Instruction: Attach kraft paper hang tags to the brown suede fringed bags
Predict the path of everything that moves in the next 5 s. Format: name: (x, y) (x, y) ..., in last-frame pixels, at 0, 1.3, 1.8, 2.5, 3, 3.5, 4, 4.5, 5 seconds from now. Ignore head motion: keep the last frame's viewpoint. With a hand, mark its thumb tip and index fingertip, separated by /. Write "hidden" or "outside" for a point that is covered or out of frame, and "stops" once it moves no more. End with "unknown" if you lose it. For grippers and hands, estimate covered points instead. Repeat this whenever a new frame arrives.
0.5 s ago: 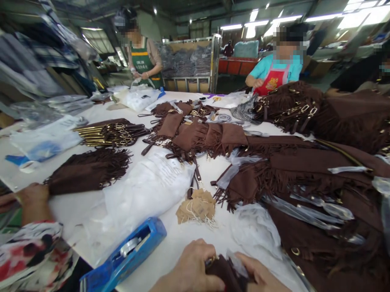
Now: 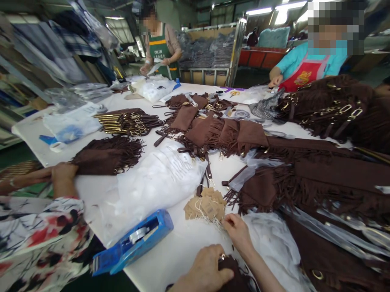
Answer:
brown suede fringed bag: (233, 277) (227, 288) (227, 288) (229, 278) outside outside outside outside outside
kraft paper hang tag with string: hidden (230, 262) (261, 261) (303, 259) (266, 244) (268, 243) (268, 243) (284, 262) (279, 261)
left hand: (229, 272)/(226, 268) (245, 247)/(238, 250) unknown
right hand: (224, 220)/(227, 225) (250, 274)/(248, 266) unknown

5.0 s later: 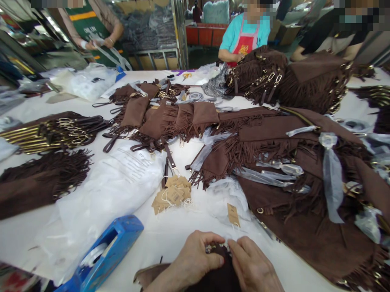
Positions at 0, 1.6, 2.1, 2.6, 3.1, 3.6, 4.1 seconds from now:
brown suede fringed bag: (213, 278) (207, 285) (205, 291) (200, 290) (198, 289) (202, 289) (202, 289)
kraft paper hang tag with string: (233, 215) (233, 215) (234, 230) (236, 249) hidden hidden hidden
left hand: (222, 264)/(227, 248) (227, 258)/(227, 258) (233, 274)/(233, 262) (221, 250)/(217, 243) (218, 247)/(214, 242) (225, 251)/(227, 256) (221, 247)/(221, 247)

